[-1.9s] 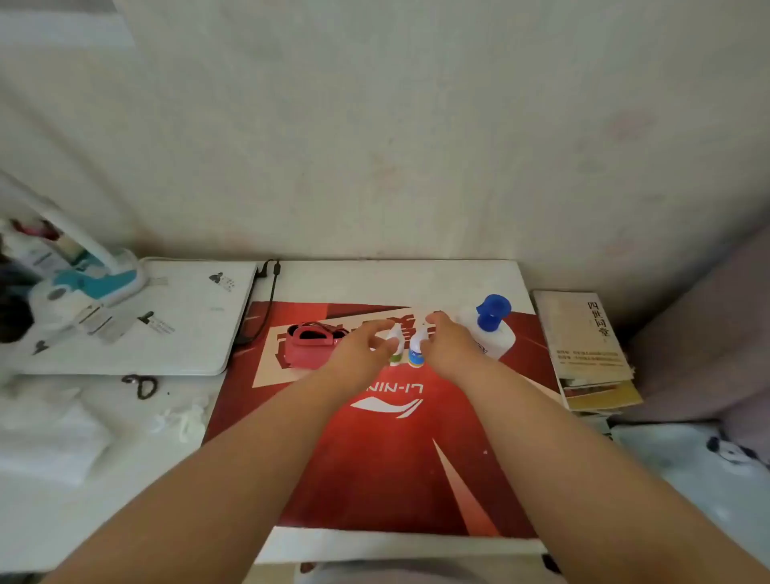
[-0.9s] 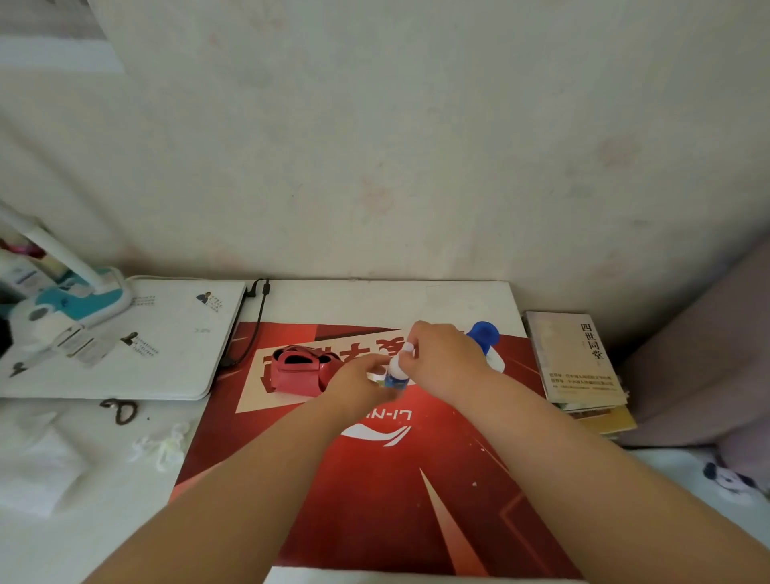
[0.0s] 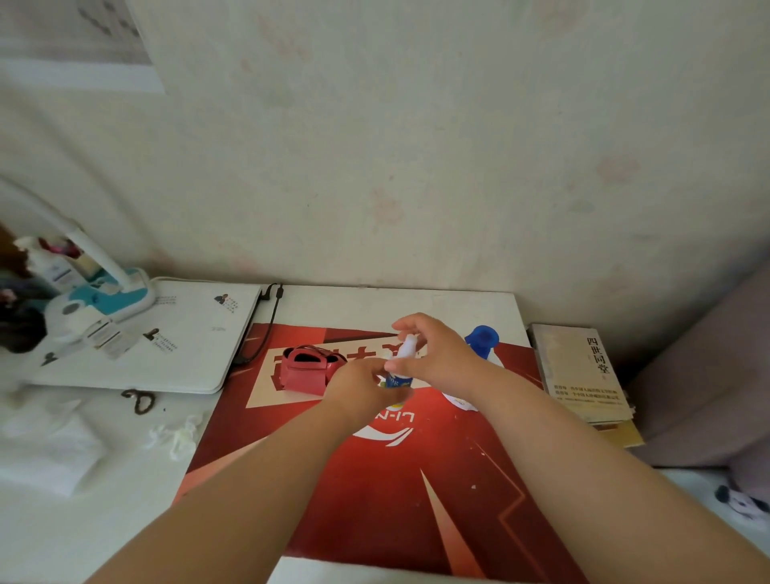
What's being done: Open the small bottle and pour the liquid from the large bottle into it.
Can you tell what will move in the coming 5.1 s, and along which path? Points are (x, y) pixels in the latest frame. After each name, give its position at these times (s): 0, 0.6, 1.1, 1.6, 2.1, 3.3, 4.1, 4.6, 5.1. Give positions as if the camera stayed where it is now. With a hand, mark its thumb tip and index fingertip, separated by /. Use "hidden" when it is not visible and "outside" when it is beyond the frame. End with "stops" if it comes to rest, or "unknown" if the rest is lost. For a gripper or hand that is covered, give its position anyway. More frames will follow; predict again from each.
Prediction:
white spray top with dip tube: (408, 346) (407, 348) (404, 344) (402, 339) (405, 339) (409, 336) (409, 338) (411, 339) (427, 295)
right hand: (387, 361)/(390, 323) (393, 357)/(398, 326) (387, 356)/(394, 321) (389, 351)/(394, 320) (395, 346)/(392, 317) (404, 355)/(398, 315) (407, 349)/(399, 315) (401, 346)/(402, 315) (418, 300)/(424, 272)

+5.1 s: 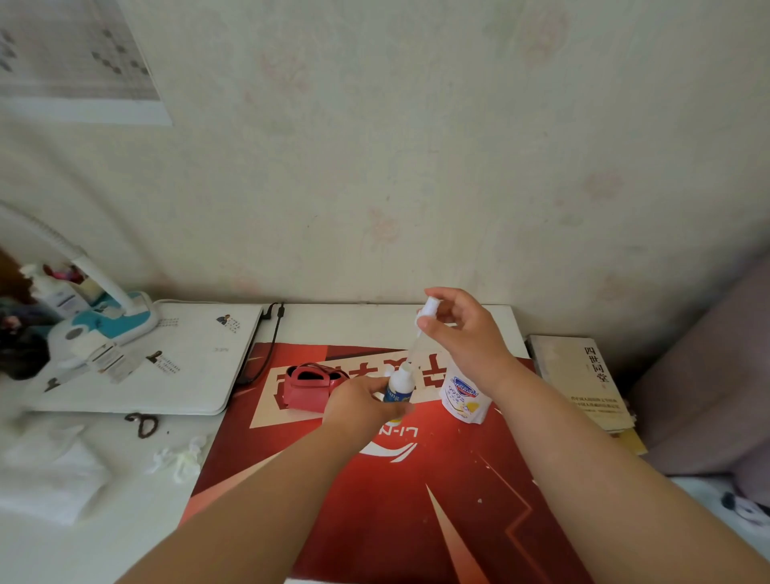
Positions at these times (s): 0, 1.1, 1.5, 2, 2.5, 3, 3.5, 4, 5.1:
small white bottle with blue label: (398, 389) (376, 384) (373, 390) (357, 402) (351, 430) (359, 420) (382, 401) (411, 389) (443, 379)
white spray top with dip tube: (428, 311) (433, 349) (424, 411) (422, 448) (422, 452) (419, 453) (421, 460) stops
left hand: (409, 399)/(398, 373) (389, 395)/(374, 374) (385, 407)/(373, 383) (367, 420)/(359, 395) (360, 446)/(354, 417) (371, 434)/(363, 404) (393, 418)/(381, 391) (418, 399)/(406, 373) (454, 390)/(441, 365)
right hand: (419, 315)/(424, 288) (427, 351)/(438, 342) (417, 395)/(426, 387) (417, 432)/(426, 430) (419, 448)/(428, 444) (418, 447)/(429, 443) (418, 408)/(424, 405) (434, 381)/(432, 370) (479, 332)/(473, 345)

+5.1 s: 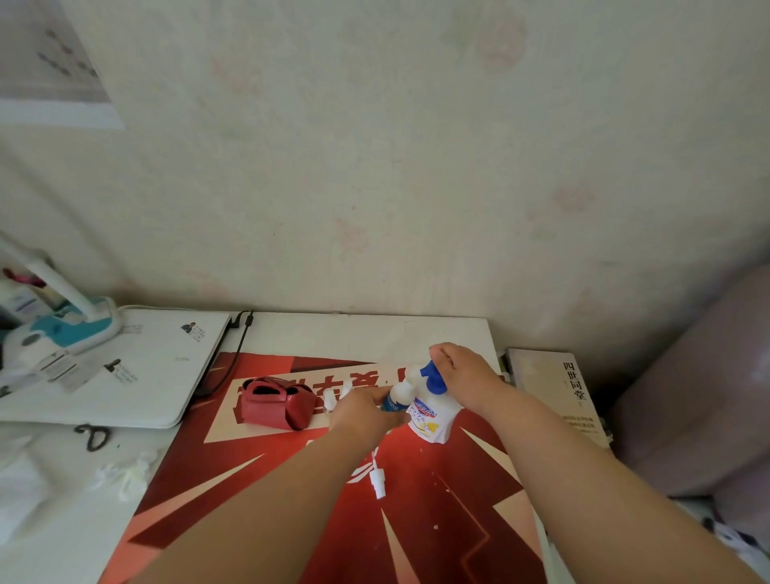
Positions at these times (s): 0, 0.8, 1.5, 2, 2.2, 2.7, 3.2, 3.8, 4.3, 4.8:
left hand: (408, 411)/(398, 383) (418, 401)/(405, 374) stops
right hand: (437, 349)/(432, 363) (429, 344)/(421, 354) (416, 340)/(409, 357) (417, 343)/(412, 360) (423, 368)/(420, 351) (426, 366)/(417, 356) (411, 331)/(403, 353) (422, 365)/(422, 357) (431, 383)/(424, 358) (431, 382)/(425, 360)

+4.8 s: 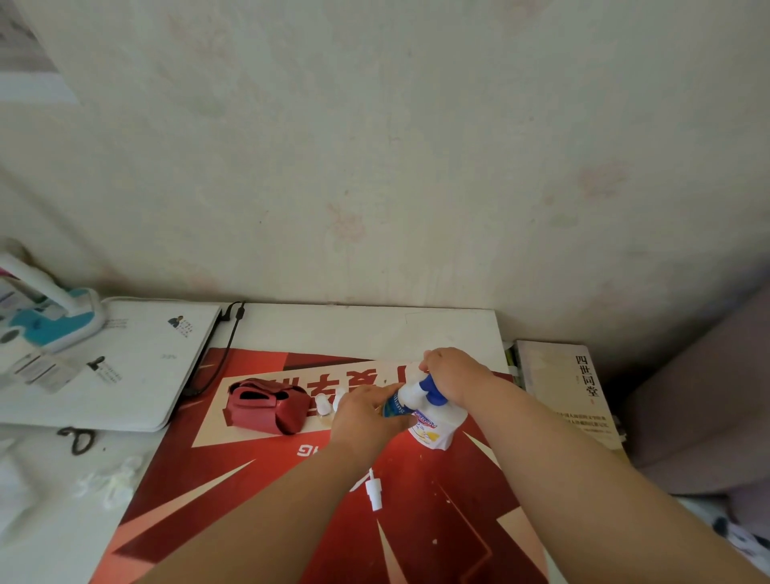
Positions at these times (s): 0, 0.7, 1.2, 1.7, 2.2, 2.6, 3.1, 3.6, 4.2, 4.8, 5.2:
right hand: (431, 389)/(426, 363) (421, 352)/(418, 363) (419, 340)/(417, 364) (428, 354)/(426, 354) (430, 389)/(427, 357) (431, 390)/(425, 356) (433, 390)/(426, 358) (434, 395)/(426, 357) (431, 395)/(428, 364) (422, 369)/(425, 359) (423, 339)/(429, 364)

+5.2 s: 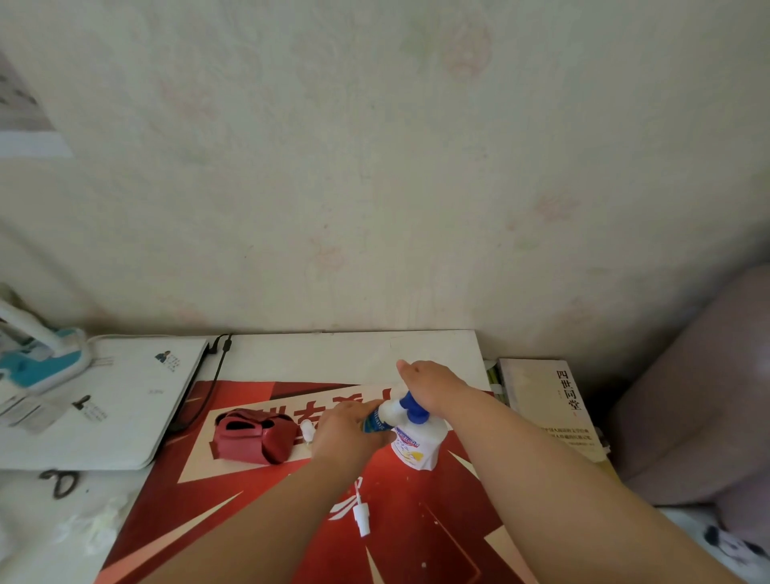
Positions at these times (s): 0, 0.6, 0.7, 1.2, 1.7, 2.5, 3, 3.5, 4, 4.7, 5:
right hand: (401, 360)/(409, 384) (406, 367)/(412, 377) (410, 381)/(412, 373) (417, 407)/(405, 361) (416, 407)/(407, 369) (415, 405)/(411, 380) (417, 404)/(413, 387) (417, 405)/(410, 381) (419, 402)/(415, 385) (413, 388)/(416, 378) (404, 361)/(419, 389)

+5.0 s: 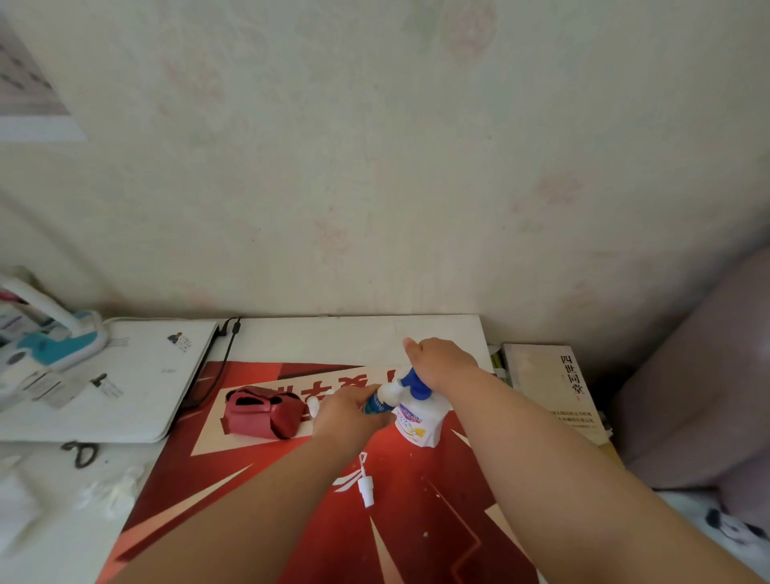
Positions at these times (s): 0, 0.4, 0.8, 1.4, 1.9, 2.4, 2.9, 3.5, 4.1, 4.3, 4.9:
right hand: (407, 340)/(422, 368) (420, 383)/(413, 345) (422, 387)/(415, 354) (418, 389)/(415, 362) (421, 389)/(417, 364) (420, 390)/(418, 368) (419, 388)/(417, 367) (420, 384)/(418, 369) (421, 390)/(416, 369) (419, 391)/(413, 364) (412, 390)/(406, 354)

